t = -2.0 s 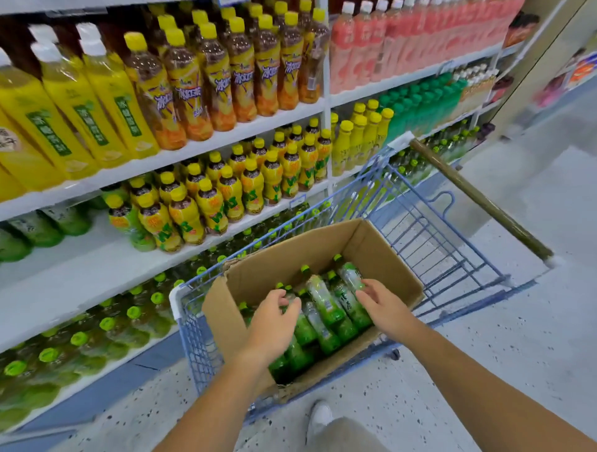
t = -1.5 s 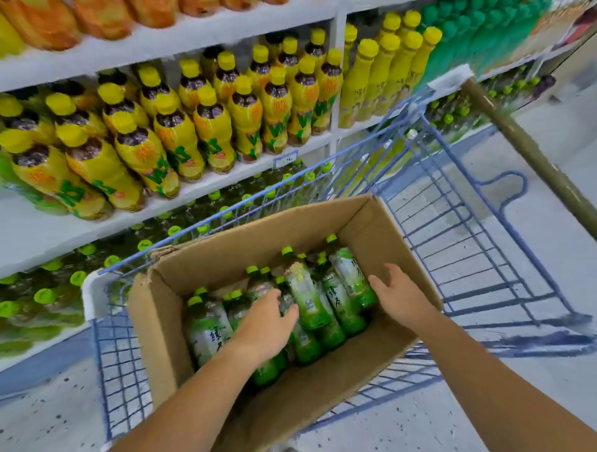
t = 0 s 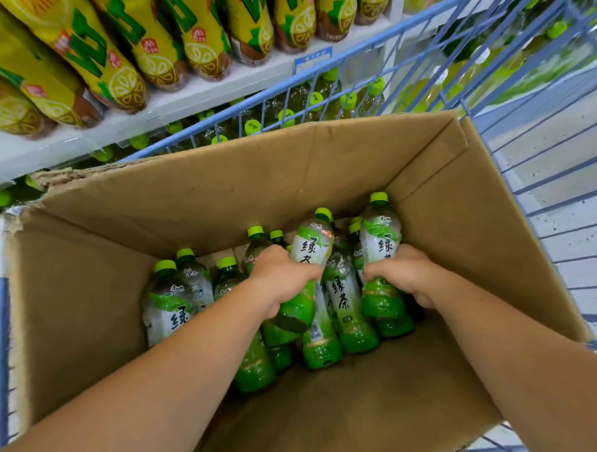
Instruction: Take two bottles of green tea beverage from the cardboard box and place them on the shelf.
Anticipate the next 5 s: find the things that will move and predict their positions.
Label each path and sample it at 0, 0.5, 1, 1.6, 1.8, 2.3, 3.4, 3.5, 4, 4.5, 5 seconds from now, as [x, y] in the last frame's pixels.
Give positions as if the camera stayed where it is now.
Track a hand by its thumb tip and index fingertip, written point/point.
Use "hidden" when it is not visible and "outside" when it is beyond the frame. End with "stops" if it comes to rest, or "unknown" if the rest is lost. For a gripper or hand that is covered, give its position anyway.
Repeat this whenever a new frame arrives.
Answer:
green tea bottle: [306, 270] [262, 262] hidden hidden hidden hidden outside outside outside outside outside
green tea bottle: [381, 256] [350, 264] hidden hidden hidden hidden outside outside outside outside outside
left hand: [319, 274]/[306, 272] [280, 283]/[256, 248] unknown
right hand: [361, 278]/[373, 264] [333, 285]/[351, 266] outside unknown

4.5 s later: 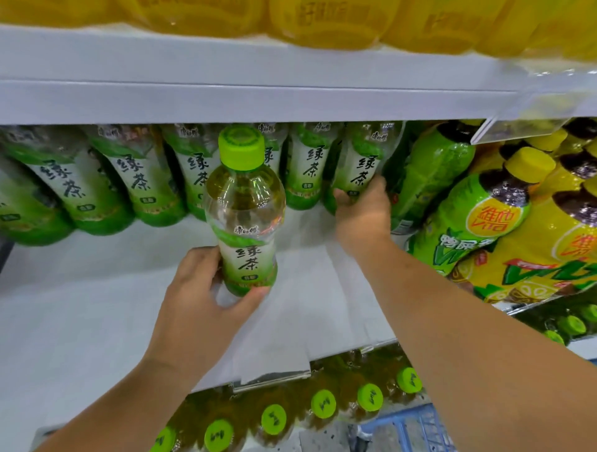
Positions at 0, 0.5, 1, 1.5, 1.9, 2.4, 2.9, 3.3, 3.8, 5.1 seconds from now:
green tea bottle: [246, 216] [245, 216] [253, 215] [89, 237] [1, 221] outside outside outside outside outside
green tea bottle: [362, 163] [356, 162] [344, 170] stops
left hand: [264, 291]/[241, 260] [267, 289]/[241, 259] [266, 286]/[240, 253] [131, 313]/[104, 282] [54, 295]/[14, 265] [23, 280]/outside [27, 275]/outside [33, 300]/outside outside unknown
right hand: [340, 191]/[359, 182] [336, 181]/[350, 174] [255, 271]/[262, 224] [83, 300]/[96, 257] [1, 275]/[16, 243] outside/[2, 229] outside/[4, 231] outside/[19, 242] [73, 329]/[123, 304] unknown

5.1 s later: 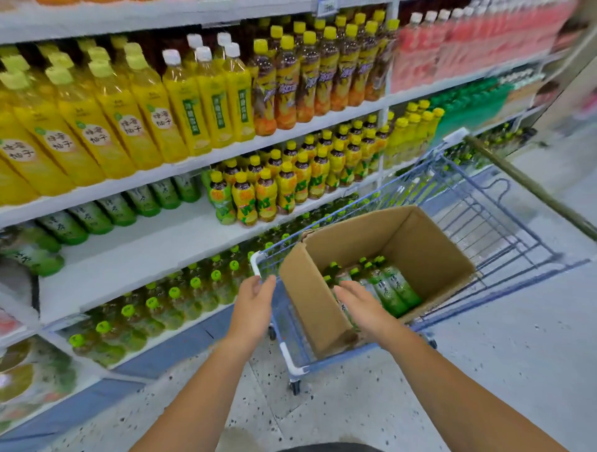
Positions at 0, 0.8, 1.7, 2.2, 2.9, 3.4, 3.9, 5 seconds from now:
green tea bottle: hidden [361, 271] [350, 285] [352, 290] [362, 285] [370, 267] [355, 247] [75, 311]
green tea bottle: hidden [391, 273] [385, 288] [386, 290] [387, 282] [395, 266] [383, 238] [185, 261]
left hand: [275, 272]/[265, 273] [364, 253]/[344, 257] [349, 288]/[353, 285] [357, 282]/[344, 285] [372, 284]/[361, 278] [379, 261]/[365, 259] [370, 243]/[349, 240] [100, 302]/[76, 287]
right hand: [338, 283]/[340, 281] [407, 268]/[414, 272] [383, 293]/[390, 290] [383, 294]/[390, 292] [383, 284]/[382, 283] [393, 269]/[390, 267] [383, 240]/[380, 236] [169, 274]/[171, 258]

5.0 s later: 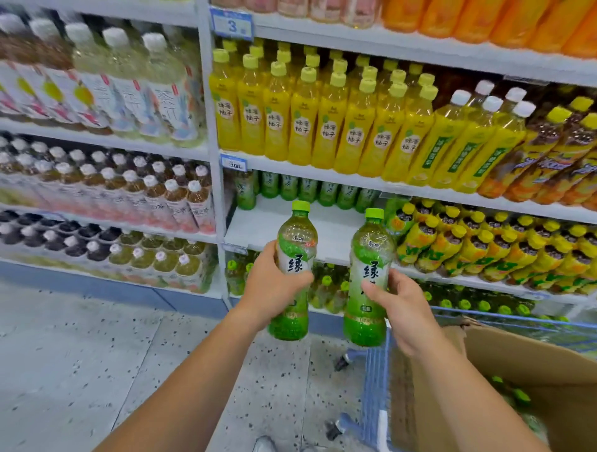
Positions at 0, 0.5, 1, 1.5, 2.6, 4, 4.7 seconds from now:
green tea bottle: [294, 270] [273, 224] [265, 217] [261, 203] [262, 190] stops
green tea bottle: [369, 278] [319, 232] [297, 226] [284, 206] [286, 192] [285, 186] [285, 192]
left hand: [310, 275]/[298, 251] [284, 246]/[276, 225] [273, 233]/[268, 215] [274, 214]/[265, 194] [271, 213]/[261, 208] [266, 209]/[260, 210] [266, 210]/[262, 212]
right hand: [358, 282]/[362, 268] [314, 248]/[319, 238] [297, 239]/[302, 229] [289, 221]/[296, 206] [285, 215]/[291, 203] [286, 209]/[291, 198] [289, 213]/[296, 211]

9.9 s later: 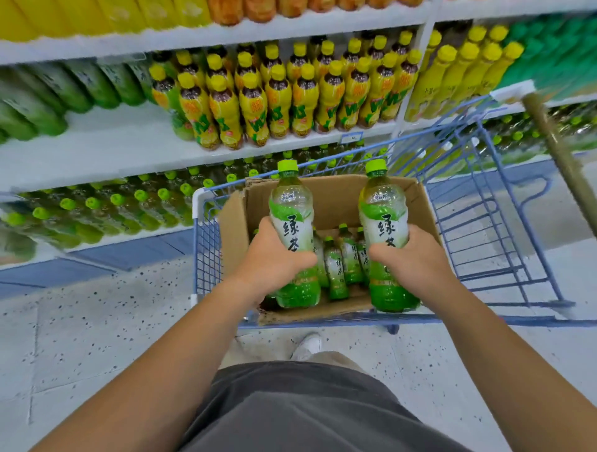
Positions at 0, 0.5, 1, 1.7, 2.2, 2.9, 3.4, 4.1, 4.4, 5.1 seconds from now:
green tea bottle: [294, 235] [141, 240] outside outside outside [31, 113] [62, 116] [64, 91] stops
green tea bottle: [386, 237] [242, 221] outside outside [23, 121] [73, 108] [79, 108] [82, 87] [77, 86] [83, 87]
left hand: [317, 259]/[292, 227] [167, 262]/[138, 224] outside outside [8, 162]/outside [68, 135]/[31, 104] [87, 156]/[68, 137] [87, 128]/[73, 126] [85, 123]/[78, 129] [83, 123]/[75, 126]
right hand: [371, 251]/[379, 246] [240, 234]/[257, 227] [24, 225]/[49, 221] outside [50, 146]/[72, 142] [89, 129]/[99, 113] [105, 149]/[108, 130] [104, 122]/[109, 110] [97, 120]/[105, 109] [101, 119]/[114, 109]

